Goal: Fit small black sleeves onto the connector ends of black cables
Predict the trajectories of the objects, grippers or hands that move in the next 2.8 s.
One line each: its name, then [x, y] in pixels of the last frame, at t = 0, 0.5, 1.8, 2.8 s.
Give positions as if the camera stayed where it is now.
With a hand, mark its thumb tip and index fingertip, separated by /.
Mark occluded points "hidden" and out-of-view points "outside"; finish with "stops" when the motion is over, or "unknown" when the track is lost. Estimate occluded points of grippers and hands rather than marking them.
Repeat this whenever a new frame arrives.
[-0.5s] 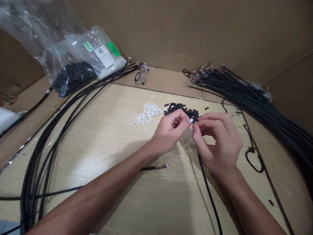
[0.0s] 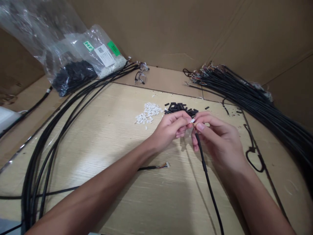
black cable with white connector: [208, 181] [206, 177] [203, 173] [228, 143]
left hand: [196, 120]/[189, 127] [199, 118]/[187, 126] [189, 113]/[184, 120] unknown
right hand: [195, 125]/[193, 129] [194, 125]/[192, 126] [190, 121]/[195, 117] [224, 108]/[233, 114]

